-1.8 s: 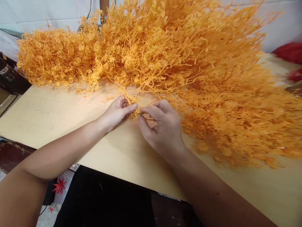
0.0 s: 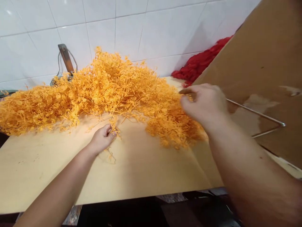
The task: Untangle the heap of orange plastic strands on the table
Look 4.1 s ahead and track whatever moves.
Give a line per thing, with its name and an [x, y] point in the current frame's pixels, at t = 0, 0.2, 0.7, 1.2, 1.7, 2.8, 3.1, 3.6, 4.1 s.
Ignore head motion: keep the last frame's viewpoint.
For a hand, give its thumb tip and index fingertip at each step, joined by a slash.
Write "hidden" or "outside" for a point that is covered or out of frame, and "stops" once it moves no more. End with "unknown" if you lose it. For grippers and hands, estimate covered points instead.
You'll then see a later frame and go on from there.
small bunch of orange plastic stems: [113, 131] [112, 146] outside hidden hidden hidden hidden hidden hidden
branched orange plastic strand: hidden hidden hidden hidden [106, 118] [104, 116] [109, 118] [113, 119] [112, 118]
small orange plastic sprig: hidden hidden hidden hidden hidden hidden hidden [114, 124] [146, 158]
left hand: [118, 133]/[115, 133] [115, 151]/[112, 154] outside unknown
right hand: [182, 97]/[175, 98] [138, 118]/[134, 119] [128, 139]/[127, 143] [127, 143]/[127, 147] [110, 117]/[107, 121] [108, 117]/[104, 115] [106, 112]/[110, 114] [107, 114]/[112, 119] [111, 114]/[114, 113]

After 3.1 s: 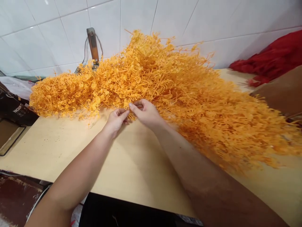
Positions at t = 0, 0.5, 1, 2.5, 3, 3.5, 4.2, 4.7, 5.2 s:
branched orange plastic strand: [129, 111] [134, 113] [133, 112] [136, 110] [136, 108] [137, 106] [130, 108] [133, 108] [133, 109]
small orange plastic sprig: hidden [135, 118] [171, 166] hidden hidden hidden hidden hidden hidden
left hand: [130, 111]/[128, 113] [135, 115]/[136, 119] [167, 150]/[169, 158] [156, 139]/[149, 145] [165, 113]/[165, 114] [141, 101]/[142, 93] [125, 108]/[124, 110] [131, 109]/[125, 117] [132, 114]/[129, 120]
right hand: [128, 104]/[132, 107] [128, 106]/[133, 112] [133, 107]/[137, 106] [135, 108]/[138, 106] [129, 107]/[128, 108] [128, 109]/[129, 108] [131, 108]/[133, 109] [133, 105]/[133, 107] [128, 107]/[131, 110]

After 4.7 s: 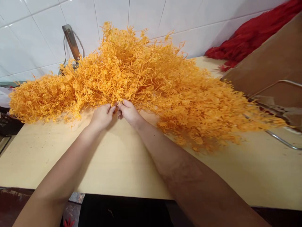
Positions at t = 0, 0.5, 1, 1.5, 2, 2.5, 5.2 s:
left hand: [115, 107]/[111, 115] [115, 112]/[115, 118] [111, 111]/[115, 109] [110, 108]/[107, 114] [117, 117]/[118, 120] [121, 125]/[123, 128] [118, 82]/[120, 79]
right hand: [117, 103]/[116, 105] [112, 105]/[115, 108] [115, 109]/[115, 107] [113, 111]/[114, 108] [113, 105]/[115, 108] [114, 104]/[117, 106] unknown

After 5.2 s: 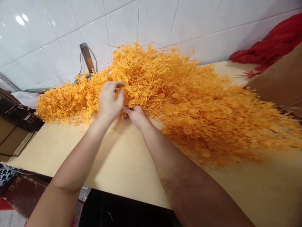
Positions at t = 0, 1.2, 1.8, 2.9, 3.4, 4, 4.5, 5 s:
left hand: [122, 90]/[124, 87] [116, 123]/[115, 132] [118, 122]/[118, 132] [192, 130]/[192, 136] [159, 117]/[168, 115] [110, 116]/[107, 109] [113, 116]/[110, 117] [111, 121]/[109, 127]

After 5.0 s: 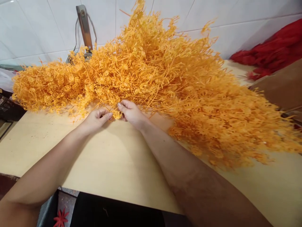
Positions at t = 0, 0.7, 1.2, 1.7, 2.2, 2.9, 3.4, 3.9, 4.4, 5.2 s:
branched orange plastic strand: [116, 112] [116, 115] [119, 105] [117, 112] [115, 114] [121, 115] [118, 116] [119, 111] [115, 113] [120, 109]
cluster of orange plastic florets: hidden hidden hidden hidden [114, 120] [110, 125] [113, 126] [112, 127] [112, 123] [114, 131]
left hand: [113, 114]/[110, 121] [114, 119]/[117, 124] [127, 132]/[123, 138] [119, 110]/[116, 118] [115, 116]/[111, 125] [115, 112]/[120, 126] [120, 117]/[113, 133] [121, 124]/[120, 122] [119, 112]/[112, 119] [121, 127]/[127, 121]
right hand: [115, 104]/[119, 110] [112, 106]/[118, 111] [118, 99]/[121, 104] [111, 104]/[116, 110] [110, 104]/[116, 111] [119, 109]/[123, 112] [111, 109]/[116, 112] [117, 105]/[121, 108] [109, 108]/[115, 111] [121, 96]/[125, 103]

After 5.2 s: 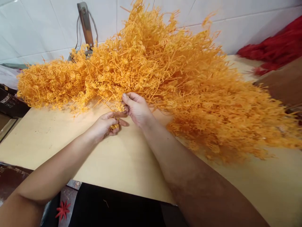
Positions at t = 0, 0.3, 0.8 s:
cluster of orange plastic florets: [114, 126] [111, 121] [140, 153]
left hand: [121, 122]/[127, 117] [118, 108]/[121, 118] [144, 150]/[136, 158]
right hand: [121, 93]/[126, 99] [112, 98]/[118, 104] [121, 97]/[121, 102]

